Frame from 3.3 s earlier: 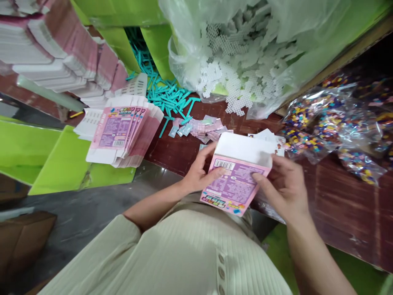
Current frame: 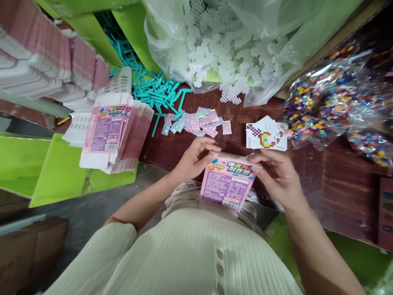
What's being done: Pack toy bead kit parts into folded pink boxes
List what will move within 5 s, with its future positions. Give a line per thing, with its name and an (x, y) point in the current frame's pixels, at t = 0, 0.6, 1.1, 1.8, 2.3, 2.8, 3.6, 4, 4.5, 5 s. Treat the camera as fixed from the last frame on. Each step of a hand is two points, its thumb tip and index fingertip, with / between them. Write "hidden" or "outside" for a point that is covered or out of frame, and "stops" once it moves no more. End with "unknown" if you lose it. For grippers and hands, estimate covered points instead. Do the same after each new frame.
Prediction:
pink bead kit box: (227, 182) (225, 187) (200, 167) (199, 167) (194, 170) (197, 164) (175, 171) (167, 170) (170, 166) (171, 162)
printed pattern card: (267, 137) (267, 137) (263, 133) (264, 129) (252, 82) (228, 89) (193, 122) (220, 105) (192, 118) (186, 108)
white plastic pegboard: hidden hidden hidden hidden hidden hidden (184, 107) (218, 91) hidden hidden
left hand: (216, 156)/(214, 146) (222, 169)/(220, 162) (176, 153)/(171, 150) (204, 182)/(202, 150) (203, 168)/(195, 156) (196, 162)/(194, 150) (174, 168)/(168, 162) (166, 166)/(162, 162) (169, 165)/(164, 161) (171, 159)/(165, 156)
right hand: (255, 167)/(259, 153) (250, 173)/(242, 170) (259, 136)/(260, 120) (263, 127)/(267, 117) (260, 78)/(260, 87) (230, 85)/(228, 84) (195, 118)/(198, 117) (222, 94)/(228, 100) (192, 114)/(193, 113) (183, 104)/(180, 105)

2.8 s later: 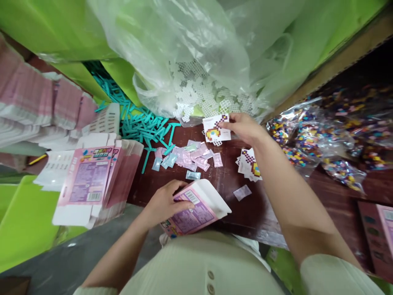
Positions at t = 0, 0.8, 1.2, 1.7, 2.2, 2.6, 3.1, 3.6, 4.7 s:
pink bead kit box: (193, 209) (174, 218) (166, 216) (169, 212) (170, 209) (178, 199) (213, 197) (193, 201) (193, 210)
printed pattern card: (216, 129) (187, 161) (212, 141) (188, 156) (179, 143) (177, 140) hidden hidden hidden
white plastic pegboard: hidden (176, 143) (207, 126) hidden hidden hidden hidden hidden hidden
clear bag of colorful beads: hidden hidden hidden hidden hidden hidden (302, 158) (319, 174) hidden
left hand: (192, 203)/(189, 188) (169, 216)/(162, 205) (160, 212)/(155, 204) (163, 211)/(157, 203) (164, 206)/(158, 198) (172, 193)/(165, 184) (212, 195)/(200, 179) (191, 201)/(180, 189) (190, 212)/(179, 191)
right hand: (217, 123)/(216, 121) (187, 153)/(190, 151) (211, 130)/(217, 134) (184, 148)/(185, 146) (174, 138)/(171, 138) (178, 134)/(174, 130) (286, 153)/(290, 135) (314, 181)/(327, 174) unknown

